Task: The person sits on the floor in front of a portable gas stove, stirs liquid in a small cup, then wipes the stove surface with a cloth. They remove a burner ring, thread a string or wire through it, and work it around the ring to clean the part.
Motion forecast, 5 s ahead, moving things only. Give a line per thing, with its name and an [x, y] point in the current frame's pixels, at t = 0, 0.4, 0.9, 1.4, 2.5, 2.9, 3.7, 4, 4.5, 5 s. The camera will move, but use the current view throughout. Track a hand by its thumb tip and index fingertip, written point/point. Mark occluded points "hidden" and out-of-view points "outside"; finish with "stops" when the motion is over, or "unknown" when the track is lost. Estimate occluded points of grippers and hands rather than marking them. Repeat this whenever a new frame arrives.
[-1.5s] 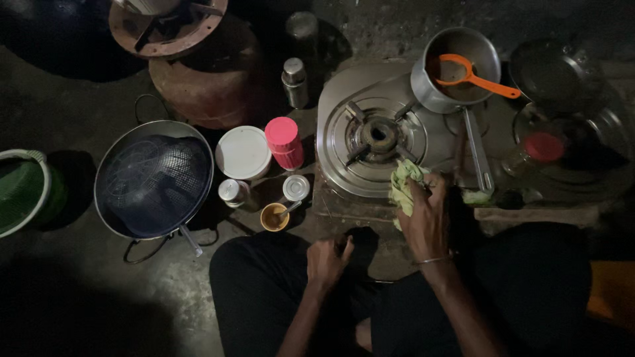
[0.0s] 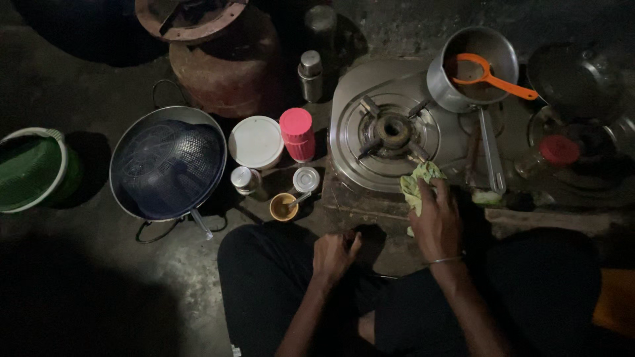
light green cloth: [420, 186] [400, 228] [386, 259] [384, 265] [368, 239] [381, 237] [409, 254] [368, 237] [354, 238] [397, 252]
left hand: [359, 237]/[353, 241] [360, 235]/[353, 239] [362, 236]/[355, 242] [356, 227]/[388, 232] [367, 233]/[377, 230] [385, 249]/[375, 231] [342, 241]/[342, 236] [362, 217]/[392, 219] [340, 215]/[356, 223] [397, 244]/[384, 194]
right hand: [411, 211]/[422, 179] [404, 226]/[409, 213] [375, 236]/[381, 243] [386, 227]/[379, 228] [368, 250]/[370, 205] [372, 239]/[370, 215] [394, 221]/[405, 236] [361, 235]/[365, 218] [381, 221]/[366, 219] [387, 233]/[381, 221]

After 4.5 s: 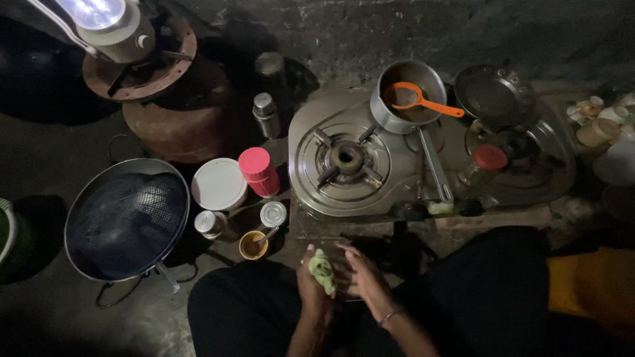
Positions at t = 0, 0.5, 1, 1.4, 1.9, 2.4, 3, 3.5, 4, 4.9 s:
light green cloth: [321, 271] [357, 281] [378, 278] [356, 268] [364, 274] [344, 271] [327, 274] [351, 272] [356, 287] [356, 287]
steel saucepan with long handle: [409, 96] [409, 96] [409, 96] [409, 96] [409, 96] [409, 96] [409, 96] [409, 96] [409, 96] [418, 84]
orange plastic tea strainer: [416, 100] [416, 100] [416, 100] [416, 100] [416, 100] [416, 100] [416, 100] [416, 100] [416, 100] [426, 88]
left hand: [308, 248]/[324, 255] [361, 272]/[342, 225] [340, 260]/[346, 248] [356, 277]/[342, 247] [354, 281]/[345, 254] [323, 255]/[357, 250] [314, 251]/[333, 256] [362, 271]/[348, 250] [349, 258]/[341, 237] [333, 262]/[339, 251]
right hand: [346, 250]/[334, 249] [354, 261]/[348, 250] [370, 233]/[385, 259] [357, 241]/[347, 257] [362, 244]/[362, 256] [342, 258]/[336, 261] [326, 280]/[329, 238] [361, 256]/[351, 259] [395, 200]/[397, 197] [423, 145]/[438, 140]

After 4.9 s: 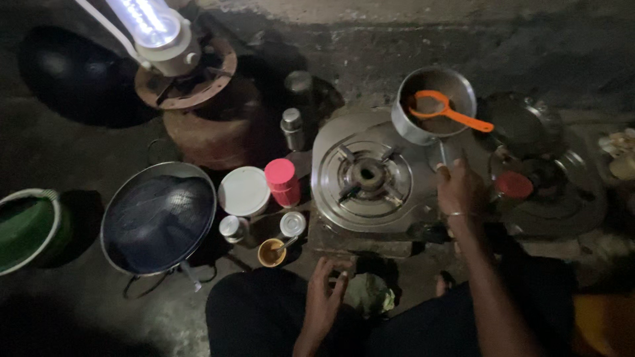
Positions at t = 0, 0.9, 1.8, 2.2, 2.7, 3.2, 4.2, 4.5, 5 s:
steel saucepan with long handle: [435, 105] [297, 211] [292, 281] [298, 283] stops
orange plastic tea strainer: [443, 109] [308, 213] [300, 285] [304, 288] [298, 297] [315, 281] [304, 302] [316, 281] [318, 271]
left hand: [344, 274]/[350, 264] [311, 270]/[334, 271] [293, 329]/[300, 351] [293, 332]/outside stops
right hand: [438, 164]/[454, 160] [338, 282]/[347, 278] [340, 286]/[351, 289] [326, 282]/[346, 258] [319, 312]/[329, 298] [338, 288]/[343, 281] [332, 305]/[335, 301] [345, 284]/[348, 285] [337, 291]/[351, 271]

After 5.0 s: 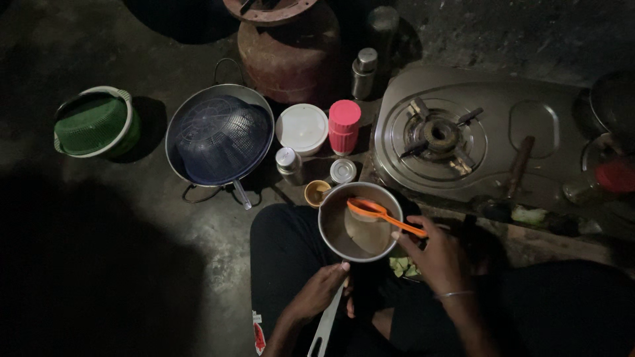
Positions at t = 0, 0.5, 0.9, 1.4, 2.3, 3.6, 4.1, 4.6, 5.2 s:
steel saucepan with long handle: [360, 221] [332, 215] [252, 225] [186, 247] [208, 235] [215, 233] stops
orange plastic tea strainer: [379, 213] [349, 206] [275, 211] [210, 231] [218, 229] [226, 228] [219, 241] stops
left hand: [345, 262]/[349, 289] [323, 264]/[327, 288] [256, 278]/[268, 299] [194, 293]/[214, 311] [213, 273]/[228, 287] [200, 281]/[196, 277] [236, 265]/[240, 264] [238, 267]/[243, 265] [237, 259]/[242, 260]
right hand: [395, 237]/[410, 222] [397, 224]/[415, 204] [305, 241]/[318, 215] [237, 247]/[239, 222] [236, 241]/[241, 229] [246, 244]/[245, 229] [240, 244]/[248, 240] [240, 233]/[247, 222] [239, 236]/[245, 231]

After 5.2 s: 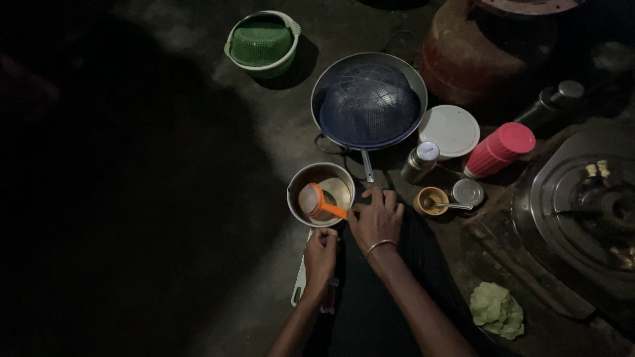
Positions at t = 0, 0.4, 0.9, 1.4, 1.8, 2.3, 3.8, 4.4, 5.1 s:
light green cloth: [497, 309] [497, 309] [497, 309] [497, 309] [485, 309] [550, 309] [545, 219] [560, 250] [545, 218]
left hand: [334, 231]/[336, 234] [329, 239]/[325, 240] [322, 247]/[302, 238] [319, 241]/[305, 229] [395, 255]/[395, 246] [538, 274]/[541, 264] [491, 259]/[498, 247] stops
right hand: [348, 213]/[355, 211] [345, 216]/[355, 210] [342, 224]/[350, 215] [357, 223]/[363, 208] [496, 290]/[511, 279] [561, 297]/[564, 267] [544, 233]/[569, 206] [563, 261]/[566, 239] [548, 235]/[563, 210]

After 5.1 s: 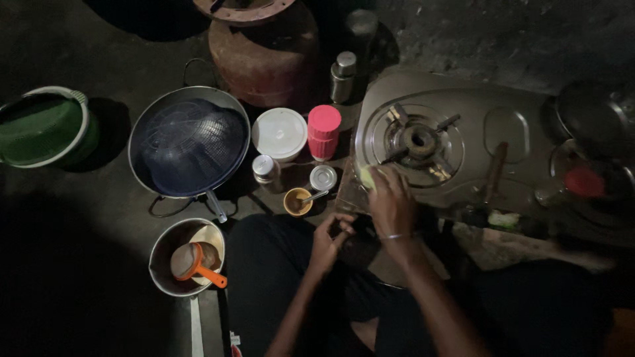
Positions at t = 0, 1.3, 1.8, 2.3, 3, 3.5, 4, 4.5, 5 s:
light green cloth: [367, 178] [430, 203] [424, 203] [361, 244] [360, 249] stops
steel saucepan with long handle: [188, 257] [188, 257] [188, 257] [188, 257] [188, 261] [171, 264] [378, 122] [510, 90] [522, 94]
orange plastic tea strainer: [195, 265] [195, 265] [195, 265] [195, 265] [193, 268] [178, 275] [374, 137] [505, 98] [514, 102]
left hand: [351, 231]/[351, 219] [357, 229]/[359, 218] [359, 234]/[360, 222] [296, 266]/[293, 273] [195, 307]/[209, 309] [180, 333]/[198, 346] [360, 188]/[359, 204] [503, 126]/[491, 138] [519, 127]/[509, 138]
right hand: [374, 190]/[373, 167] [431, 213]/[433, 191] [431, 216]/[431, 192] [350, 240]/[361, 237] [206, 293]/[199, 282] [197, 309]/[192, 292] [413, 172]/[413, 158] [546, 119]/[543, 105] [555, 115]/[558, 101]

